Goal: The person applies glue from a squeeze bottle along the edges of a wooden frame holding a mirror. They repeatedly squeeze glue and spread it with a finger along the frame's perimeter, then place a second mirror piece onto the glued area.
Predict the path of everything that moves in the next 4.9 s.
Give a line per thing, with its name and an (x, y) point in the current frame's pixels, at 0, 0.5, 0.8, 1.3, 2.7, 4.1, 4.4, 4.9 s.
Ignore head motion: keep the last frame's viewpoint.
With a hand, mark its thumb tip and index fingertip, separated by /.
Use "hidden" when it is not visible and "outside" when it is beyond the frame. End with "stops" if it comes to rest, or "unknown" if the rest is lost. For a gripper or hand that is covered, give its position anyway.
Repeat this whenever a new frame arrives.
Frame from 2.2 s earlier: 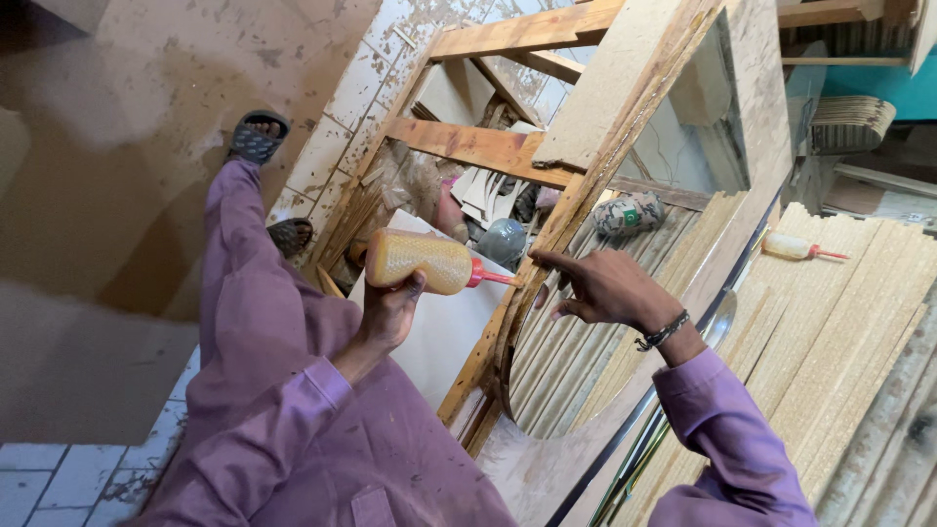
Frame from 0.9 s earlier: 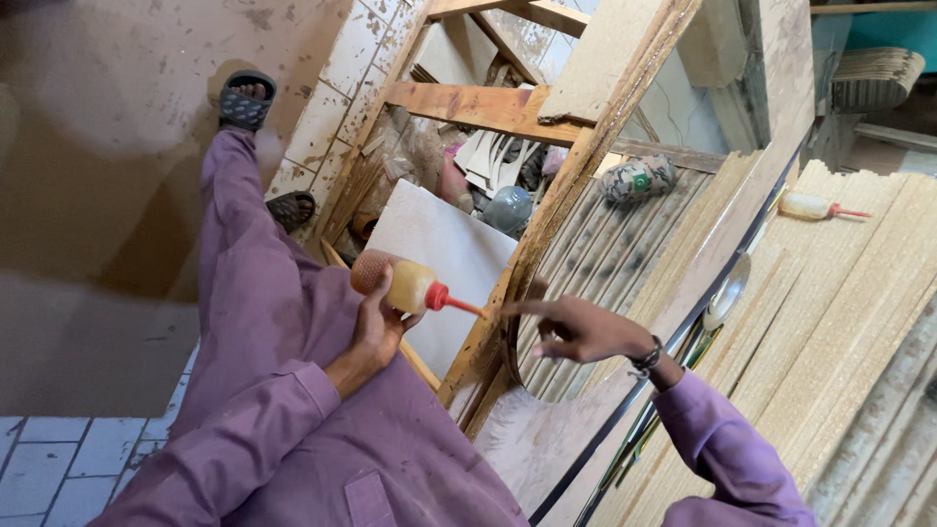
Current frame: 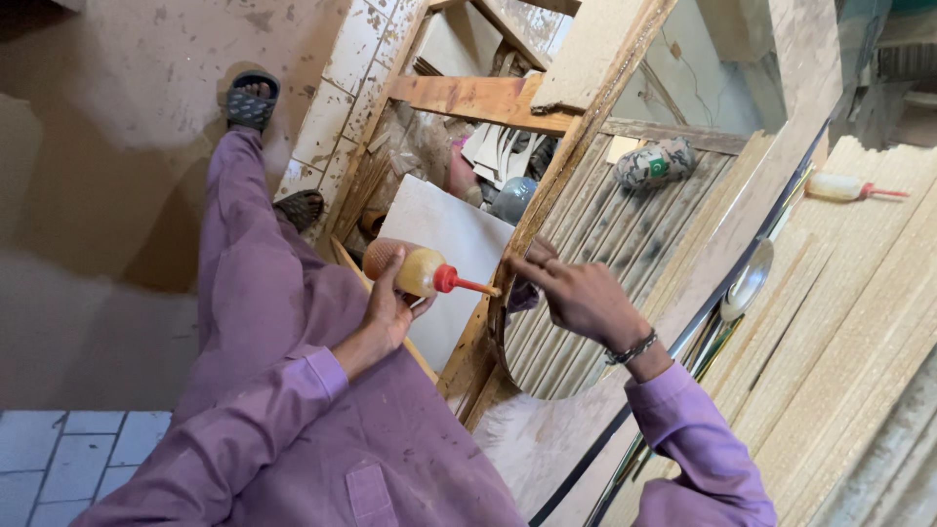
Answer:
amber glue squeeze bottle with red nozzle: (410, 269) (390, 215) (353, 158) (386, 143) (486, 459) (486, 459) (478, 457) (526, 150)
arched mirror with wooden backing: (632, 205) (632, 205) (632, 205) (595, 207) (576, 170) (604, 123) (616, 117) (616, 132)
left hand: (396, 255)/(410, 261) (368, 191)/(392, 205) (328, 135)/(355, 155) (368, 107)/(388, 142) (450, 236)/(446, 229) outside outside (456, 128)/(485, 38)
right hand: (558, 296)/(511, 259) (562, 247)/(518, 208) (519, 226)/(498, 183) (467, 319)/(446, 295) (422, 401)/(431, 423) (421, 351)/(420, 360) (473, 435)/(480, 508) (507, 170)/(554, 161)

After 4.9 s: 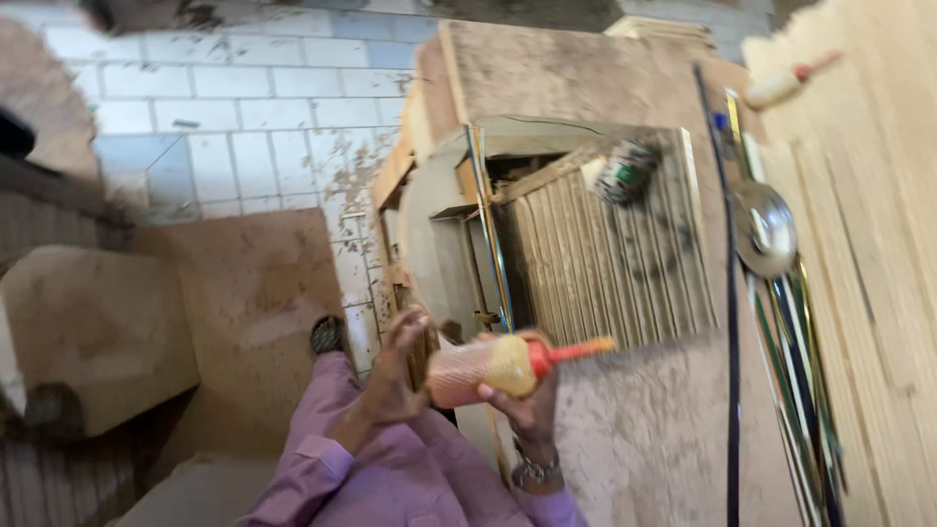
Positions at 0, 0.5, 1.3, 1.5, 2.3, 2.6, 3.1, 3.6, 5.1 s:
amber glue squeeze bottle with red nozzle: (488, 370) (274, 197) (284, 185) (291, 180) (323, 139) (326, 139) (318, 182) (352, 295) (342, 351)
arched mirror with wooden backing: (556, 242) (556, 242) (573, 234) (566, 231) (593, 234) stops
left hand: (441, 372)/(419, 317) (315, 232)/(252, 192) (290, 205)/(268, 191) (302, 199)/(279, 184) (356, 162)/(320, 136) (349, 157)/(327, 136) (323, 200)/(321, 183) (353, 309)/(341, 291) (339, 369)/(346, 333)
right hand: (486, 390)/(515, 344) (406, 244)/(414, 221) (433, 245)/(420, 230) (433, 234)/(415, 219) (450, 178)/(458, 136) (442, 177)/(443, 136) (452, 194)/(436, 161) (463, 257)/(431, 222) (506, 203)/(449, 190)

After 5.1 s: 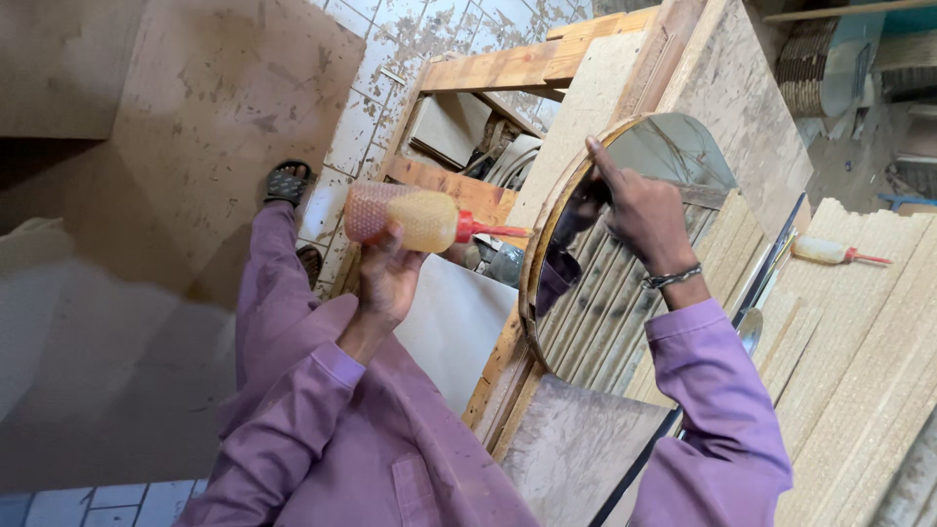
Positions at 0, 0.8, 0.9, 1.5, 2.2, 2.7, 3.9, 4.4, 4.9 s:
amber glue squeeze bottle with red nozzle: (407, 218) (510, 86) (526, 84) (523, 101) (463, 223) (454, 285) (445, 280) (404, 272) (372, 244)
left hand: (396, 232)/(409, 201) (538, 94)/(505, 29) (554, 87)/(524, 30) (545, 97)/(526, 49) (465, 234)/(448, 196) (447, 300)/(466, 266) (427, 290)/(447, 269) (388, 279)/(409, 262) (352, 251)/(378, 238)
right hand: (625, 193)/(595, 144) (594, 233)/(572, 192) (623, 169)/(630, 126) (617, 175)/(619, 120) (609, 260)/(584, 193) (602, 317)/(566, 266) (620, 302)/(561, 290) (609, 320)/(547, 296) (578, 297)/(542, 272)

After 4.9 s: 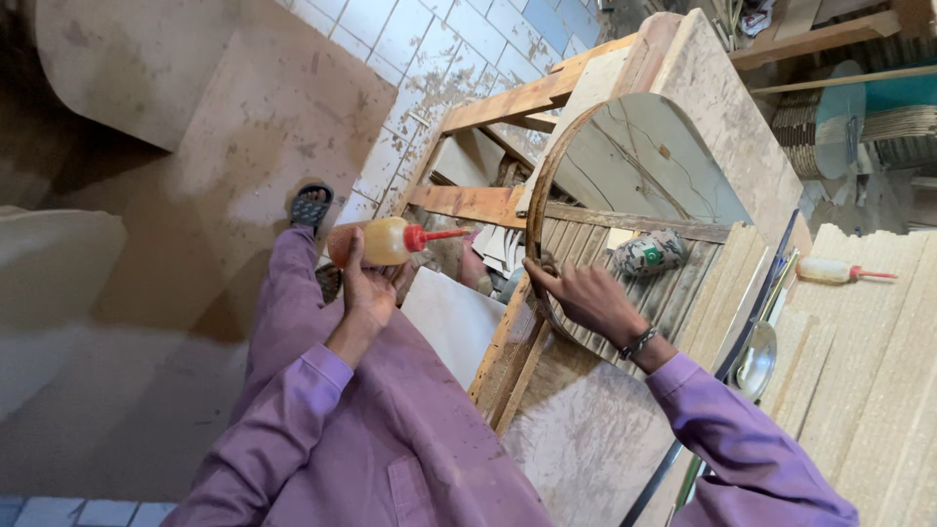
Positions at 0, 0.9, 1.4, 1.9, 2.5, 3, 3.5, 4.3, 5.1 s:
amber glue squeeze bottle with red nozzle: (373, 243) (524, 320) (588, 466) stops
arched mirror with wooden backing: (644, 242) (644, 242) (638, 225) (576, 199) (615, 200) (617, 204) (620, 209) (615, 225) (616, 226)
left hand: (354, 237)/(379, 236) (506, 288)/(522, 315) (516, 251)/(517, 251) (442, 127)/(449, 126) (564, 70)/(562, 70) (590, 66)/(608, 42) (614, 38)/(623, 40) (557, 162)/(547, 134) (552, 172)/(542, 136)
right hand: (561, 278)/(526, 256) (494, 343)/(574, 331) (571, 453)/(604, 512) (480, 424)/(483, 431) (462, 369)/(452, 362) (481, 361)/(487, 375) (474, 364)/(482, 376) (474, 369)/(476, 375) (513, 376)/(549, 423)

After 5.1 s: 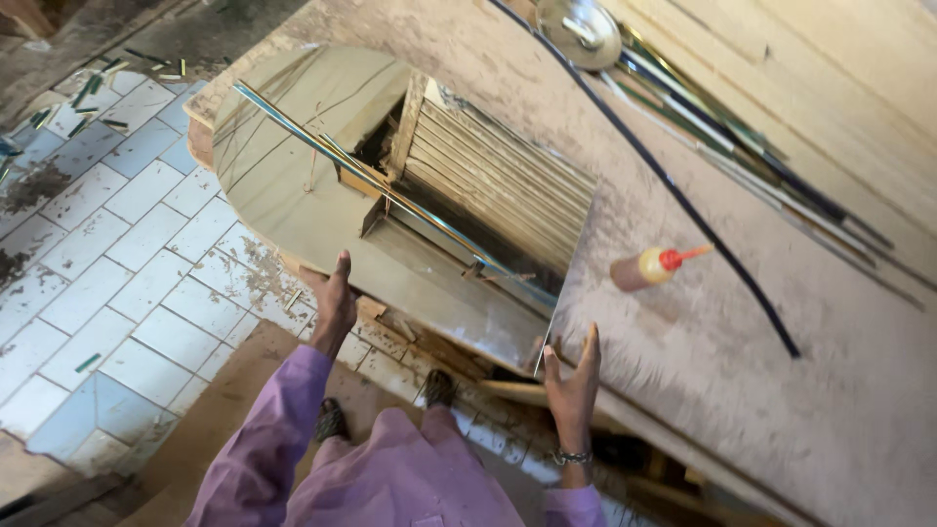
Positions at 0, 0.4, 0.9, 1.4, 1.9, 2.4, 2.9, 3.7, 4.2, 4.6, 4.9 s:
amber glue squeeze bottle with red nozzle: (644, 269) (644, 269) (644, 269) (644, 269) (644, 269) (644, 269) (644, 269) (644, 269) (664, 181) (252, 233) (169, 217)
arched mirror with wooden backing: (407, 198) (381, 217) (377, 205) (389, 208) (404, 201) (407, 206) (419, 204) (443, 171) stops
left hand: (342, 253)/(304, 251) (290, 258)/(280, 249) (246, 248)/(233, 233) (268, 257)/(251, 243) (293, 262)/(275, 248) (386, 322)/(324, 292) (402, 293)/(330, 260) (360, 304)/(370, 303) (357, 297)/(338, 283) (302, 249)/(202, 253) (237, 232)/(153, 227)
right hand: (545, 344)/(597, 320) (418, 166)/(456, 130) (388, 100)/(428, 74) (380, 90)/(413, 59) (327, 62)/(345, 10) (506, 133)/(510, 116) (499, 129)/(514, 118) (670, 251)/(753, 250) (614, 205)/(655, 170) (303, 192)/(297, 212) (258, 200)/(272, 220)

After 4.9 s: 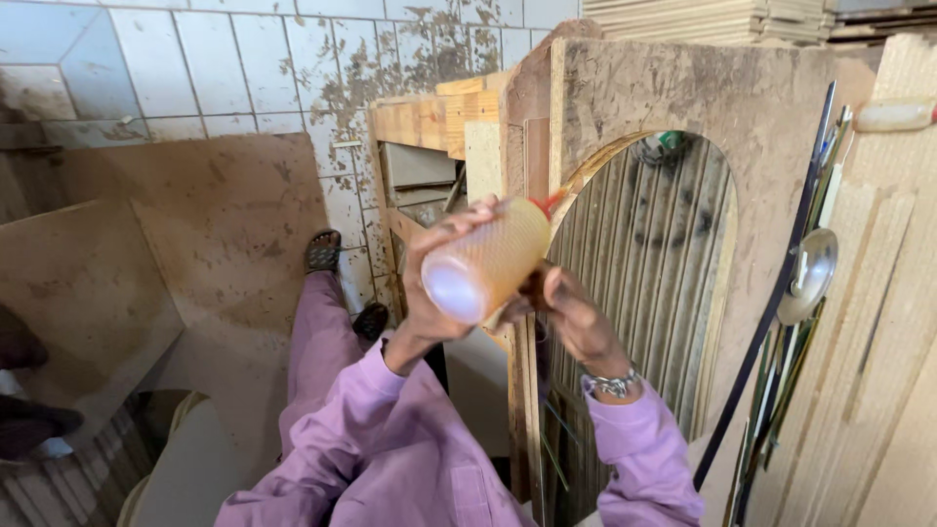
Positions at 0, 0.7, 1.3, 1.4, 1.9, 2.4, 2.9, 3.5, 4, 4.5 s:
amber glue squeeze bottle with red nozzle: (488, 259) (467, 210) (436, 245) (433, 244) (425, 218) (445, 163) (430, 216) (436, 273) (444, 312) (438, 368)
left hand: (509, 315)/(461, 235) (484, 238)/(444, 184) (435, 261)/(415, 222) (430, 258)/(411, 223) (414, 230)/(406, 210) (436, 174)/(433, 156) (417, 230)/(409, 206) (422, 285)/(415, 261) (434, 323)/(427, 301) (431, 389)/(426, 350)
right hand: (543, 284)/(509, 252) (572, 243)/(574, 188) (588, 237)/(564, 186) (587, 229)/(562, 179) (581, 191)/(552, 148) (571, 190)/(566, 110) (581, 228)/(548, 166) (600, 251)/(546, 220) (619, 276)/(553, 265) (595, 340)/(558, 312)

